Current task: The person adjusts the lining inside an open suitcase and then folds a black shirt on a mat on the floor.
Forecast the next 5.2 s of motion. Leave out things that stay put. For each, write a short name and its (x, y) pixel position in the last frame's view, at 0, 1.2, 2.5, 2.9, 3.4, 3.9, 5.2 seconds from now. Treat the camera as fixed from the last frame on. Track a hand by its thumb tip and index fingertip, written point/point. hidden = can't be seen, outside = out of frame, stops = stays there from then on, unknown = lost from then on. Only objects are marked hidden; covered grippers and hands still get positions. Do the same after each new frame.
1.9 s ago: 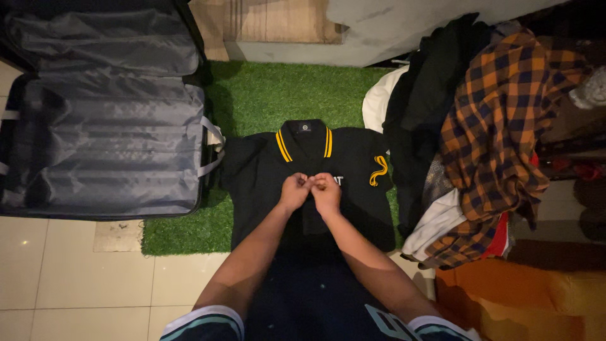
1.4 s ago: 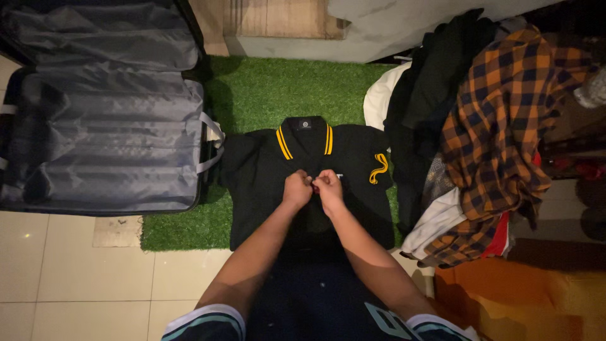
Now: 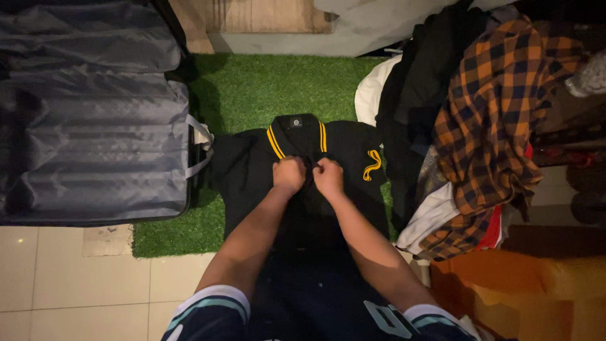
left hand: (303, 168)/(299, 167) (307, 160)/(302, 164) (299, 167)/(301, 159) (296, 157)/(295, 148) (296, 155)/(293, 149) (299, 149)/(296, 148) (301, 150)/(300, 147)
right hand: (317, 167)/(320, 164) (309, 166)/(311, 155) (314, 159)/(315, 162) (299, 163)/(304, 157) (314, 156)/(312, 152) (314, 151)/(314, 149) (307, 153)/(308, 150)

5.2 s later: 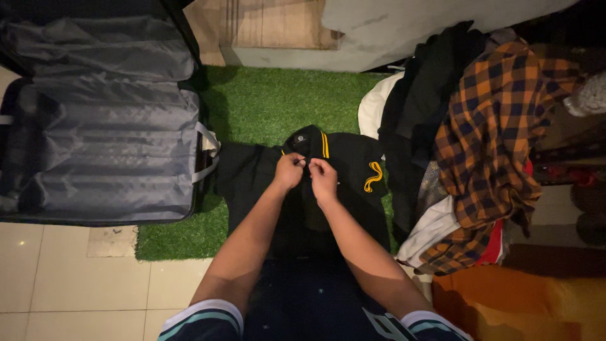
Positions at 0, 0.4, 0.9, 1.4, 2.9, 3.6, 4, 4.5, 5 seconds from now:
black polo shirt with yellow trim: (305, 202) (306, 201) (303, 203) (303, 203) (303, 202) (311, 210) (328, 213) (343, 222) (355, 246)
left hand: (304, 161)/(303, 158) (306, 162)/(305, 157) (305, 162)/(306, 158) (306, 162)/(306, 158) (283, 181)/(276, 179) (291, 217)/(284, 202) (318, 241)/(313, 231) (336, 249)/(339, 240) (319, 241)/(316, 229)
right hand: (310, 164)/(311, 161) (310, 166)/(311, 163) (307, 165)/(312, 166) (313, 167)/(314, 165) (318, 184)/(322, 186) (322, 197)/(321, 196) (321, 207)/(325, 201) (370, 229)/(364, 218) (370, 268)/(362, 265)

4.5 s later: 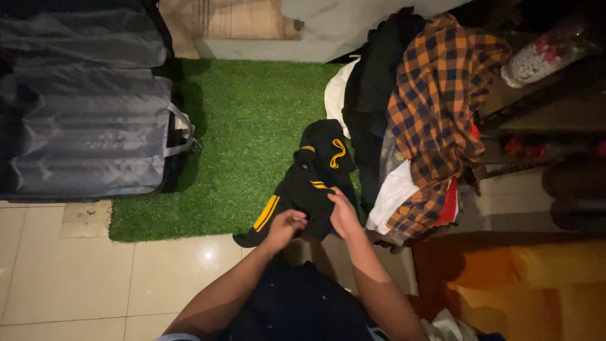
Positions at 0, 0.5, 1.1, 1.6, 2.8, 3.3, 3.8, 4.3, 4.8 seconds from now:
black polo shirt with yellow trim: (308, 194) (317, 213) (310, 258) (311, 263) (317, 251) (298, 246) (273, 206) (254, 198) (249, 146)
left hand: (304, 222)/(306, 215) (287, 215)/(285, 205) (290, 243)/(283, 218) (243, 262)/(240, 258) (238, 269)/(228, 266) (197, 255)/(194, 258) (169, 188)/(161, 184) (142, 172)/(138, 178) (162, 85)/(157, 81)
right hand: (330, 196)/(324, 188) (325, 224)/(318, 222) (330, 260)/(321, 263) (373, 225)/(371, 219) (389, 217)/(385, 208) (383, 206)/(388, 201) (367, 169)/(373, 164) (369, 170)/(373, 164) (359, 95)/(367, 95)

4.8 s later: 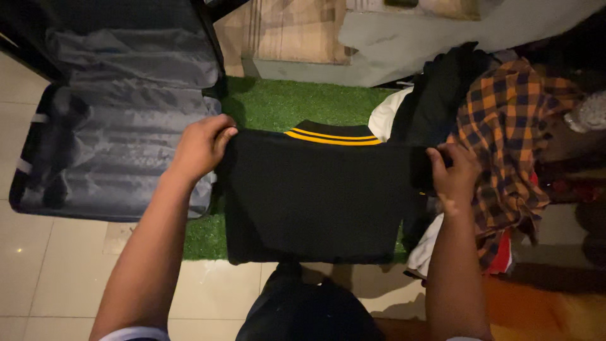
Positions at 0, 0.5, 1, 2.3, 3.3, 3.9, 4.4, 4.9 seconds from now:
black polo shirt with yellow trim: (315, 196) (317, 173) (318, 168) (315, 169) (312, 173) (316, 175) (323, 176) (324, 178)
left hand: (235, 132)/(231, 127) (252, 87)/(247, 86) (260, 74)/(255, 73) (297, 86)/(293, 80) (270, 231)/(265, 208) (250, 245)/(240, 223) (249, 249)/(236, 229) (255, 250)/(234, 234)
right hand: (430, 148)/(440, 148) (415, 109)/(424, 110) (391, 86)/(398, 86) (329, 91)/(334, 84) (359, 232)/(368, 214) (375, 247)/(390, 230) (382, 252)/(398, 235) (387, 255)/(400, 238)

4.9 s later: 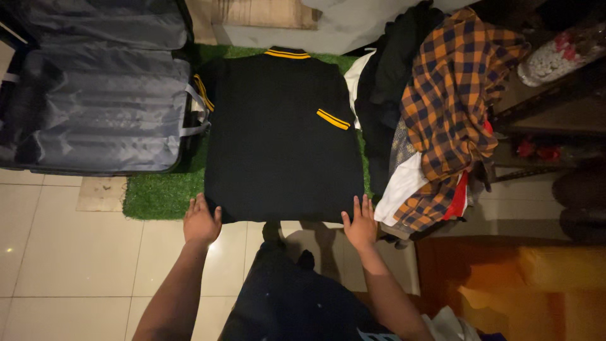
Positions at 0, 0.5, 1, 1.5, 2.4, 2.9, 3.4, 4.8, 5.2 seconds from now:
black polo shirt with yellow trim: (283, 140) (282, 139) (280, 135) (277, 136) (281, 140) (279, 137) (262, 138) stops
left hand: (219, 208)/(199, 193) (213, 197)/(199, 189) (245, 186)/(239, 183) (337, 205)/(334, 201) (356, 204)/(347, 198) (315, 199)/(317, 196) (300, 198)/(289, 200) (292, 204)/(290, 198) (295, 213)/(288, 213)
right hand: (344, 213)/(357, 196) (343, 200)/(354, 198) (328, 165)/(332, 164) (331, 131)/(328, 122) (363, 79)/(361, 66) (349, 73)/(345, 55) (299, 58)/(294, 42) (316, 214)/(320, 212) (312, 219)/(315, 220)

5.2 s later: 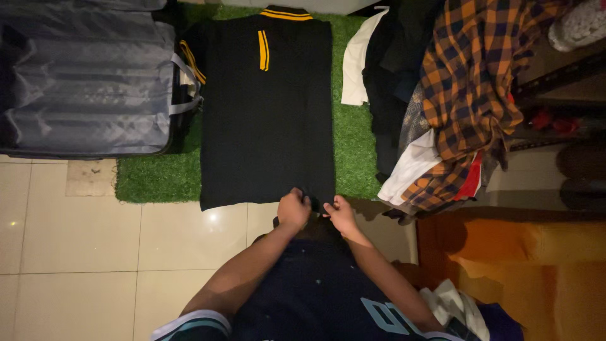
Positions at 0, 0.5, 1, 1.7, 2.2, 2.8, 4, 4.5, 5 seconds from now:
left hand: (307, 198)/(300, 198) (311, 198)/(304, 200) (308, 204)/(297, 203) (301, 173)/(294, 174) (305, 177)/(295, 167) (311, 172)/(306, 159) (324, 145)/(316, 134) (306, 110)/(299, 114) (274, 66)/(256, 63)
right hand: (324, 203)/(327, 203) (323, 204)/(328, 204) (333, 204)/(340, 199) (334, 192)/(340, 188) (317, 188)/(334, 172) (327, 158)/(340, 142) (316, 66)/(321, 48) (319, 58)/(320, 38) (320, 55)/(321, 35)

